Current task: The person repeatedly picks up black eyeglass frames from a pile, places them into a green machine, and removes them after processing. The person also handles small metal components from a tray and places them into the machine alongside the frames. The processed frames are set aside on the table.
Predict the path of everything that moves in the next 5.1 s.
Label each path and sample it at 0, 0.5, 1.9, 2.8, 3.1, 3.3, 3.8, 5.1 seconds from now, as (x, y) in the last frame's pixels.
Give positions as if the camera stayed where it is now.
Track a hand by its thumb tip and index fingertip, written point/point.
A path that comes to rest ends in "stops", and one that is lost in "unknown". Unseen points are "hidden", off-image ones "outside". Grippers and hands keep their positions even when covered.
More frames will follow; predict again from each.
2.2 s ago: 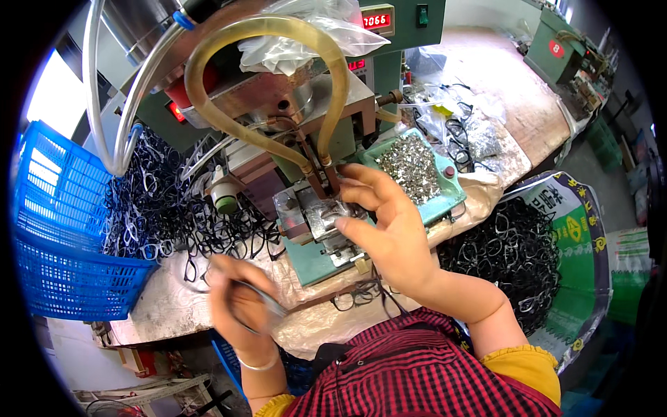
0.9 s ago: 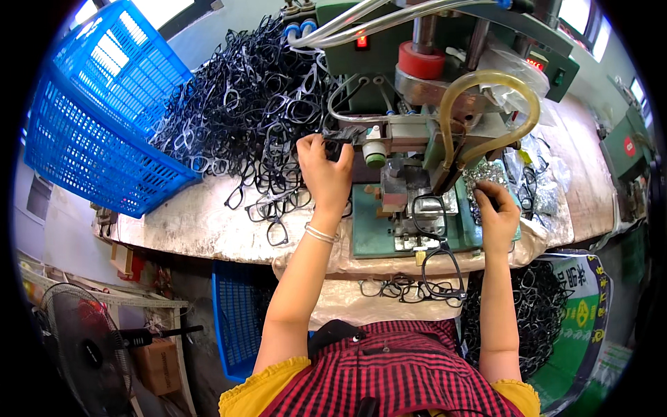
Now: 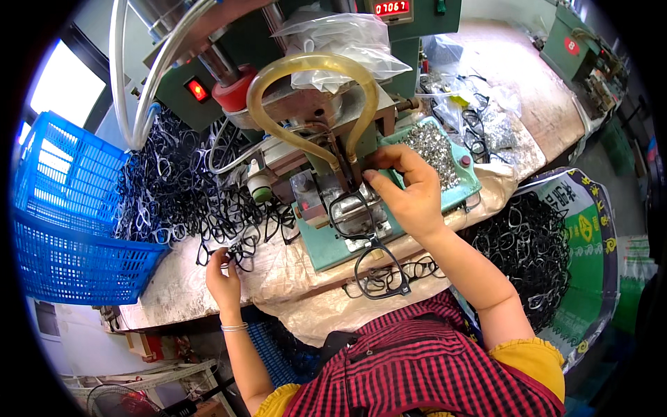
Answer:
black eyeglass frame: (236, 255) (192, 263) (367, 246) (367, 246) (367, 246) (367, 246) hidden hidden
black eyeglass frame: hidden hidden hidden hidden (223, 247) (235, 244) (361, 236) (380, 241)
left hand: (228, 265)/(224, 251) (193, 263)/(192, 246) (287, 224)/(273, 213) (252, 262)/(248, 254) (229, 256)/(228, 252) (215, 250)/(216, 237) (368, 264)/(365, 254) (198, 250)/(194, 245)
right hand: (374, 174)/(373, 163) (341, 192)/(344, 168) (445, 166)/(444, 160) (415, 187)/(412, 179) (367, 180)/(376, 152) (359, 186)/(367, 149) (422, 176)/(423, 161) (455, 178)/(455, 170)

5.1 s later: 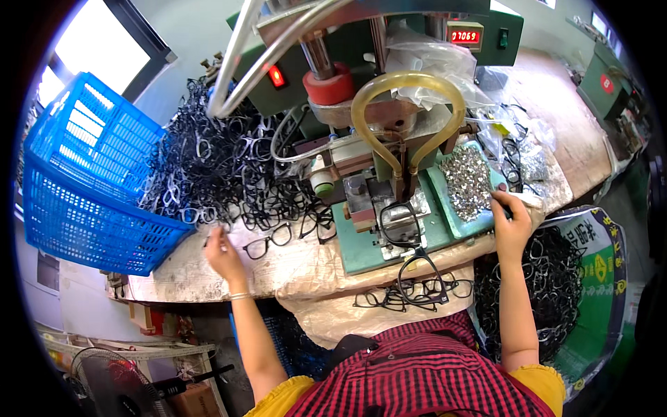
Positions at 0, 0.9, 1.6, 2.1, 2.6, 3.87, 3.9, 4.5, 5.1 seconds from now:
black eyeglass frame: (217, 231) (291, 191) (415, 254) (418, 250) (418, 250) hidden hidden hidden hidden
black eyeglass frame: (268, 242) (268, 242) (268, 242) (268, 242) (272, 236) (416, 254) (417, 253) (411, 253) (411, 253)
left hand: (226, 233)/(223, 227) (285, 202)/(287, 191) (406, 267)/(415, 256) (301, 164)/(294, 154) (269, 237)/(265, 227) (403, 267)/(419, 252) (402, 267)/(419, 252) (322, 180)/(272, 162) (242, 231)/(238, 226)
right hand: (492, 201)/(493, 194) (410, 201)/(421, 161) (451, 189)/(452, 179) (463, 174)/(461, 164) (492, 211)/(490, 203) (467, 192)/(470, 185) (468, 190)/(470, 184) (456, 172)/(455, 167) (460, 202)/(460, 193)

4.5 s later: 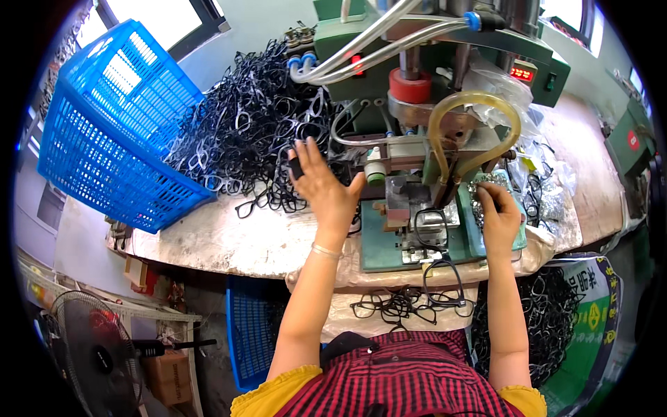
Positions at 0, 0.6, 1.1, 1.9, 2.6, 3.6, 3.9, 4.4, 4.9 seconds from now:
black eyeglass frame: (255, 203) (254, 204) (293, 209) (442, 257) (436, 257) (436, 257) hidden hidden hidden
black eyeglass frame: hidden hidden hidden hidden hidden (302, 213) (396, 293) (438, 257) (439, 258)
left hand: (359, 177)/(316, 149) (263, 210)/(260, 205) (294, 217)/(297, 213) (426, 272)/(441, 263) (276, 185)/(272, 183) (287, 197)/(300, 197) (382, 240)/(399, 260) (438, 236)/(447, 257) (293, 253)/(291, 252)
right hand: (484, 195)/(484, 190) (483, 223)/(486, 214) (445, 205)/(460, 184) (489, 217)/(494, 212) (485, 187)/(485, 180) (447, 204)/(459, 181) (449, 213)/(458, 180) (480, 215)/(483, 209) (517, 212)/(516, 207)

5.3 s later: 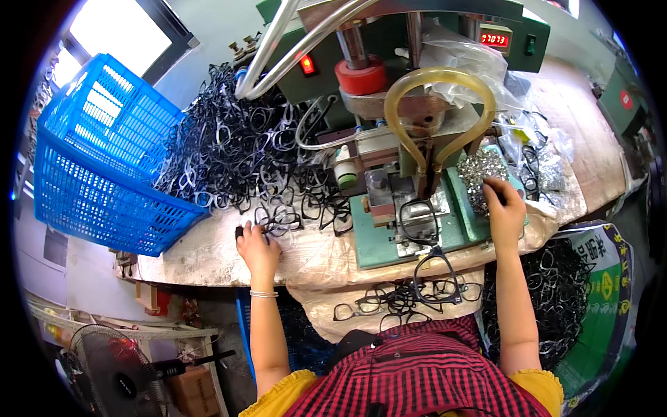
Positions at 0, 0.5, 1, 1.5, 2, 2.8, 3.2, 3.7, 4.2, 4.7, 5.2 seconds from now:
black eyeglass frame: (263, 223) (290, 225) (351, 258) (432, 249) (428, 253) (428, 253) (428, 253) hidden hidden hidden hidden
black eyeglass frame: hidden hidden hidden hidden hidden (264, 204) (302, 212) (427, 251) stops
left hand: (267, 243)/(259, 230) (284, 214)/(295, 221) (332, 230)/(354, 241) (432, 234)/(444, 247) (295, 253)/(291, 246) (263, 206)/(263, 214) (291, 210)/(297, 205) (420, 264)/(426, 256) (404, 268)/(417, 259) (271, 217)/(266, 215) (271, 215)/(274, 216)
right hand: (488, 190)/(488, 183) (443, 197)/(447, 183) (430, 205)/(441, 166) (482, 200)/(484, 192) (507, 192)/(508, 184) (467, 204)/(467, 194) (431, 194)/(444, 163) (472, 190)/(474, 174) (459, 168)/(461, 163) (492, 175)/(491, 169) (486, 208)/(487, 199)

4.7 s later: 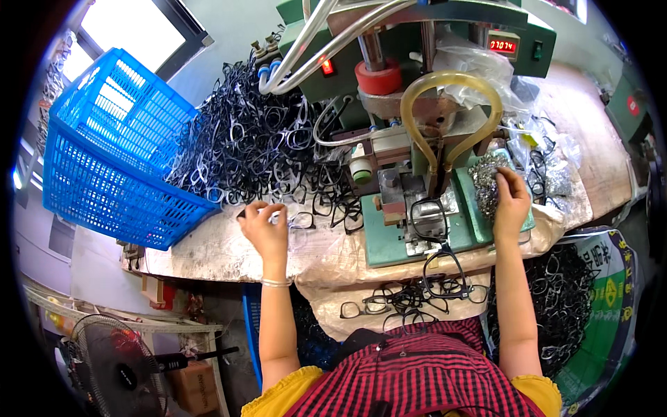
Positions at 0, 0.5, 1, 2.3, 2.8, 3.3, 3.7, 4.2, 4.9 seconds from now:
clear gray eyeglass frame: hidden (282, 196) (328, 219) (438, 248) stops
black eyeglass frame: (292, 221) (292, 221) (292, 221) (292, 221) (292, 221) (286, 210) (362, 235) (435, 231) (438, 246)
left hand: (283, 211)/(278, 209) (284, 208)/(287, 210) (307, 224)/(314, 207) (460, 402)/(494, 404) (293, 230)/(289, 225) (291, 209)/(291, 210) (359, 247)/(361, 240) (431, 260)/(444, 252) (265, 206)/(264, 196)
right hand: (501, 178)/(500, 171) (495, 209)/(496, 200) (438, 193)/(453, 164) (500, 188)/(500, 180) (514, 222)/(515, 215) (443, 192)/(459, 163) (449, 207)/(452, 172) (496, 198)/(501, 194) (494, 182)/(494, 176)

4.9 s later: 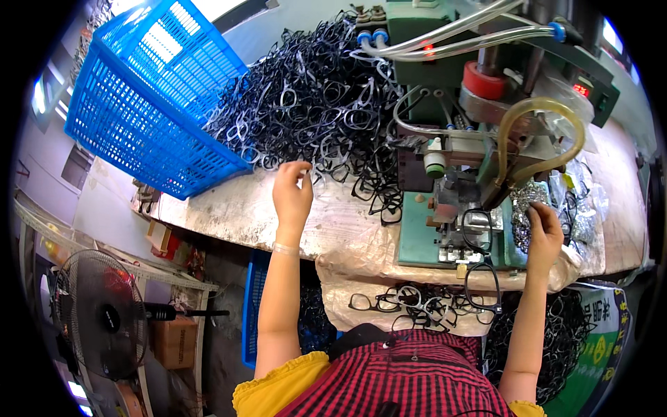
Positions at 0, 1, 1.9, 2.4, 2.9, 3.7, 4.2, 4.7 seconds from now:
clear gray eyeglass frame: hidden (330, 186) (462, 256) (459, 263) (459, 263) (459, 263) (459, 263) hidden
black eyeglass frame: hidden (355, 200) (355, 200) (355, 200) (316, 199) (452, 163) (487, 249) (478, 259)
left hand: (307, 177)/(309, 167) (334, 189)/(341, 183) (458, 268)/(474, 260) (306, 195)/(306, 176) (304, 205)/(306, 194) (414, 166)/(410, 159) (476, 268)/(488, 259) (420, 276)/(425, 261)
right hand: (532, 212)/(533, 207) (491, 207)/(511, 179) (514, 206)/(518, 203) (542, 200)/(537, 192) (541, 246)/(543, 240) (492, 208)/(514, 176) (529, 229)/(535, 224) (541, 223)/(542, 217)

